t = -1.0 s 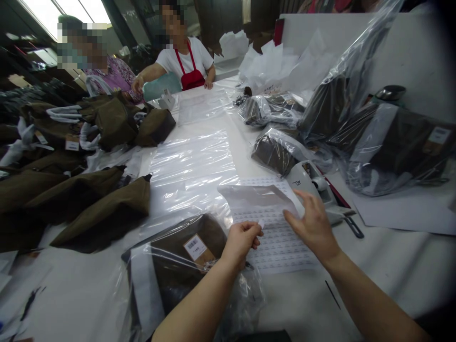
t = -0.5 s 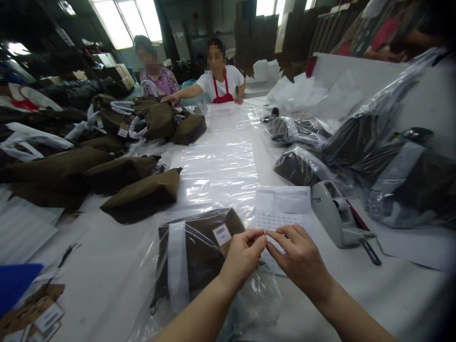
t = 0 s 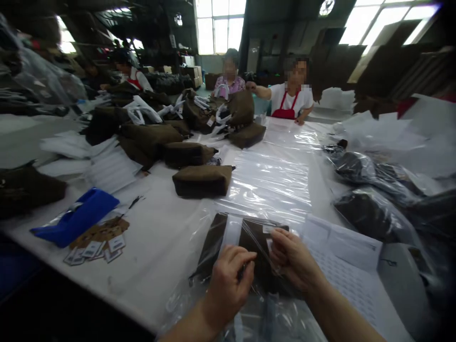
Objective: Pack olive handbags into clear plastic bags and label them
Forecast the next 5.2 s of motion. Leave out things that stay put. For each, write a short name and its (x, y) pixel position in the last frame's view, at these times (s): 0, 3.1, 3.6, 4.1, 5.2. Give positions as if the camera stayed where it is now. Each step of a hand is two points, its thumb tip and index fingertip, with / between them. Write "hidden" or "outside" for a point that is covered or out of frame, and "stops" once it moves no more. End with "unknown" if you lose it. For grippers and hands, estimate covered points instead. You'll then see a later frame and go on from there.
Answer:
olive handbag with tag: (244, 247) (252, 273) (251, 265) (263, 205) (261, 237)
clear plastic bag: (249, 280) (261, 256) (264, 246) (278, 225) (262, 271)
left hand: (252, 264)/(259, 258) (157, 231)/(174, 224) (164, 197)/(172, 201) (176, 200)/(183, 211) (244, 250)/(242, 248)
right hand: (271, 230)/(272, 239) (428, 284)/(416, 262) outside/(450, 239) (454, 249)/(443, 265) (245, 332)/(243, 327)

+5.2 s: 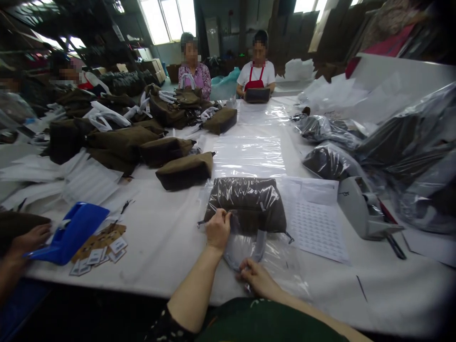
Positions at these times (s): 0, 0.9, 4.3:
olive handbag with tag: (247, 205) (243, 201) (250, 221)
clear plastic bag: (253, 231) (250, 220) (245, 240)
left hand: (231, 214)/(229, 214) (237, 221)/(235, 206) (221, 258)/(221, 262)
right hand: (243, 273)/(241, 271) (401, 212)/(401, 205) (272, 253)/(270, 264)

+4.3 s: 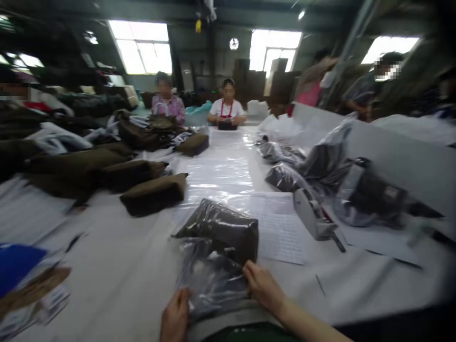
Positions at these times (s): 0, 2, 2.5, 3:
olive handbag with tag: (219, 237) hidden hidden (210, 233)
clear plastic bag: (216, 258) hidden hidden (207, 244)
right hand: (240, 266)/(239, 279) (323, 216)/(323, 207) (337, 223)/(336, 228) (282, 222)/(284, 228)

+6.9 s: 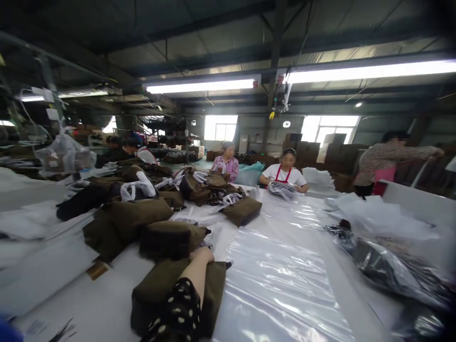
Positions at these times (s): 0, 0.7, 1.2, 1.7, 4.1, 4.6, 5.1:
olive handbag with tag: (178, 296) outside hidden hidden hidden hidden hidden

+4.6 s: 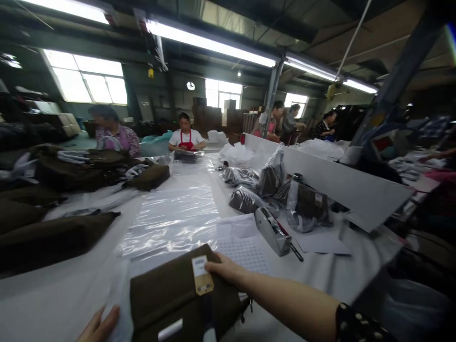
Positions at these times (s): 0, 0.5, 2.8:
olive handbag with tag: (182, 299) (177, 333) (179, 283)
left hand: (117, 292)/(118, 286) outside/(106, 338) (119, 264)/(121, 258)
right hand: (204, 268)/(205, 257) (208, 295)/(209, 267) unknown

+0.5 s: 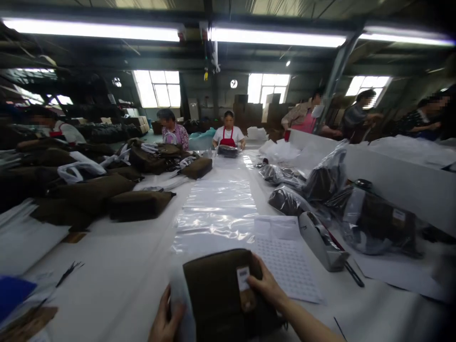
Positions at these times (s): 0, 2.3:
olive handbag with tag: (221, 296) (222, 258)
left hand: (181, 291)/(174, 277) (180, 229)/(180, 226)

